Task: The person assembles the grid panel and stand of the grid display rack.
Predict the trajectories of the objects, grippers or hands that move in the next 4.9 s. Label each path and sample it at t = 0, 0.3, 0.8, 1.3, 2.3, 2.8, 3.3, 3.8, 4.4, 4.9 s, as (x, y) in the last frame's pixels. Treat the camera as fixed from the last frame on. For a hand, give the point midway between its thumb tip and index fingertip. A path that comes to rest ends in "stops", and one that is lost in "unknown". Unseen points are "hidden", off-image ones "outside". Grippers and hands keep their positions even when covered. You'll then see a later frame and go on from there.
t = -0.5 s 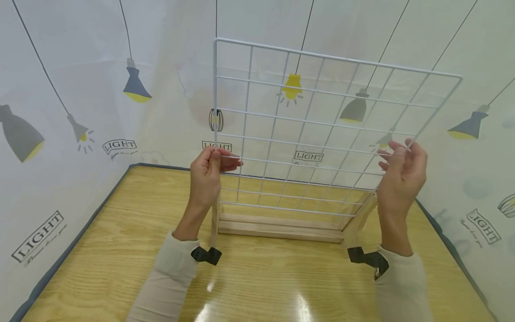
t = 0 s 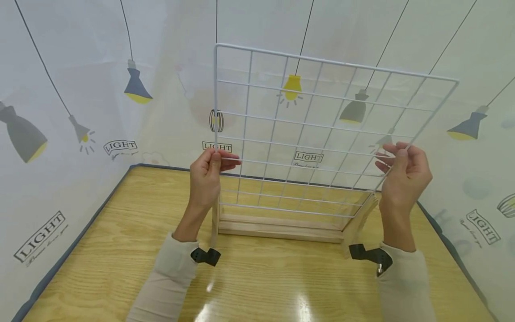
white wire grid panel: (310, 141) (309, 144) (308, 144) (307, 149) (305, 154) (304, 156) (303, 158) (302, 161) (301, 163) (299, 165)
left hand: (228, 154) (228, 154) (227, 155) (228, 156) (227, 160) (227, 162) (227, 164) (227, 166) stops
right hand: (391, 147) (391, 148) (389, 148) (388, 151) (384, 155) (383, 157) (381, 159) (379, 161) (377, 162) (376, 165)

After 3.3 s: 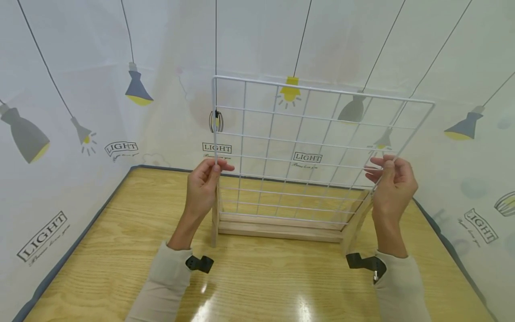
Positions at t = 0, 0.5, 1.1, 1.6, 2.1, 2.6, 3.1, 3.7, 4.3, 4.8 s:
white wire grid panel: (301, 158) (300, 161) (299, 163) (298, 165) (297, 166) (297, 169) stops
right hand: (378, 159) (376, 161) (374, 163) (373, 165) (373, 165) (371, 168) (370, 169) (370, 170) stops

